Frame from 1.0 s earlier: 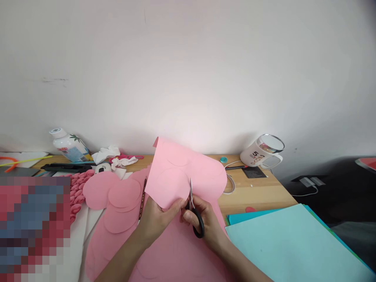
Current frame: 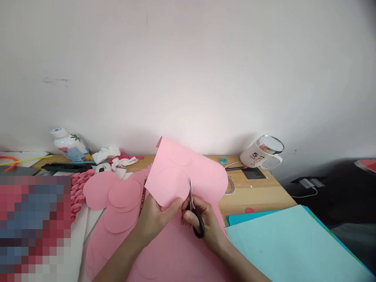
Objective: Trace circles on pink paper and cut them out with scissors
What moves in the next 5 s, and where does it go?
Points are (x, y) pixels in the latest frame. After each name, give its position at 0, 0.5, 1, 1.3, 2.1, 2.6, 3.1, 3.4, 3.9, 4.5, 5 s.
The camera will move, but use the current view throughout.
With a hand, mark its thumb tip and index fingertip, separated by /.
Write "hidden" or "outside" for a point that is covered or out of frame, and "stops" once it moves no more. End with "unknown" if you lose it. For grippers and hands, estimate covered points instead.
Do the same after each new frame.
left hand: (180, 198)/(179, 197) (180, 196)/(179, 197) (181, 199)/(180, 185) (180, 199)/(180, 185) (180, 198)/(180, 197) (179, 198)/(178, 197) (180, 198)/(182, 203) (182, 200)/(183, 189) (182, 200)/(182, 190) (182, 199)/(182, 188) (182, 200)/(181, 198)
right hand: (183, 212)/(186, 216) (181, 217)/(184, 215) (184, 220)/(184, 214) (184, 220)/(183, 212) (183, 216)/(185, 214) (182, 213)/(185, 216) (181, 213)/(185, 217) (180, 216)/(188, 213) (180, 216)/(185, 215) (180, 215)/(185, 217) (181, 213)/(183, 217)

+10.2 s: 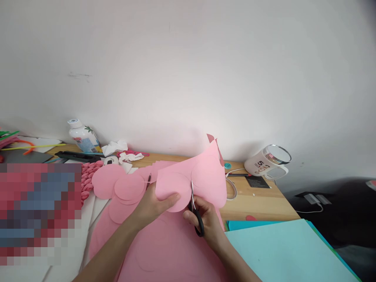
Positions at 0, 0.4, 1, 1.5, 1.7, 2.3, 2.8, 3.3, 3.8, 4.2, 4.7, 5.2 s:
pink paper sheet with traced circles: (199, 177) (199, 177) (204, 180) (215, 187) (216, 187) (216, 188) (216, 188) (215, 187) (214, 187) (214, 188) (215, 189) (217, 190)
left hand: (180, 193)/(180, 185) (178, 194)/(178, 184) (181, 191)/(177, 187) (182, 195)/(177, 180) (183, 195)/(178, 180) (182, 194)/(178, 178) (182, 195)/(178, 180) stops

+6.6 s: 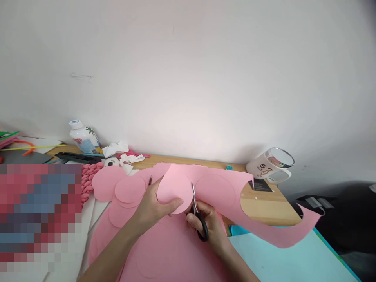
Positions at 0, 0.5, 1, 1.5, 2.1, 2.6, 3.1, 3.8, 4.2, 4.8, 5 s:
pink paper sheet with traced circles: (224, 196) (224, 196) (220, 196) (220, 197) (223, 199) (224, 201) (225, 203) (225, 211) (225, 213) (231, 213) (228, 210)
left hand: (182, 199)/(179, 187) (180, 193)/(178, 185) (186, 202)/(185, 188) (184, 201)/(183, 185) (186, 204)/(185, 186) (185, 205)/(184, 184) (184, 204)/(182, 183) (183, 208)/(185, 186) (183, 208)/(184, 185) (185, 197)/(183, 208) (183, 196)/(179, 208)
right hand: (187, 215)/(191, 222) (187, 214)/(191, 222) (184, 212)/(187, 215) (185, 211)/(186, 213) (188, 214)/(190, 215) (187, 215)/(190, 218) (188, 214)/(192, 220) (188, 217)/(193, 218) (189, 215)/(194, 220) (199, 212)/(191, 217) (196, 216)/(191, 219)

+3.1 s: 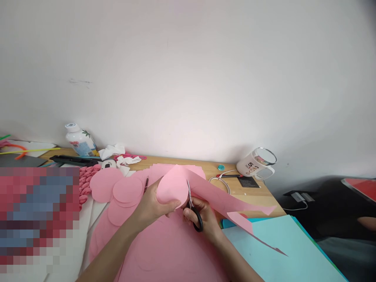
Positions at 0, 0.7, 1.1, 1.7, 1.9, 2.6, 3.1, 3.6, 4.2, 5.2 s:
pink paper sheet with traced circles: (216, 197) (216, 204) (216, 206) (220, 206) (218, 203) (221, 211) (227, 215) (228, 207) stops
pink paper circle: hidden hidden hidden hidden hidden (176, 193) (177, 193) (173, 186) (176, 191) (176, 191)
left hand: (179, 201)/(178, 182) (179, 205)/(180, 184) (178, 204)/(179, 184) (180, 194)/(179, 205) (178, 194)/(175, 204) (183, 202)/(180, 207) (182, 200)/(179, 207) (179, 195)/(174, 205) (182, 199)/(179, 206) (183, 201)/(179, 205)
right hand: (183, 209)/(187, 215) (183, 212)/(188, 213) (184, 210)/(189, 216) (193, 207)/(186, 212) (190, 211)/(186, 214) (189, 210)/(186, 213) (195, 203)/(189, 209) (193, 213)/(189, 205) (193, 219)/(188, 214) (190, 218)/(190, 215)

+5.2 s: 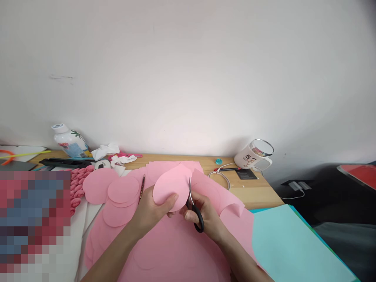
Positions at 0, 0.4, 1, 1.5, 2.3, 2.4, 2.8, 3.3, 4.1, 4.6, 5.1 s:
left hand: (179, 198)/(175, 203) (178, 196)/(174, 202) (177, 197)/(174, 199) (176, 197)/(174, 198) (179, 200)/(175, 202) (179, 199)/(175, 203) (179, 199)/(175, 201) (178, 197)/(174, 198) (175, 196)/(171, 195) (174, 194)/(170, 194) (173, 193)/(168, 192)

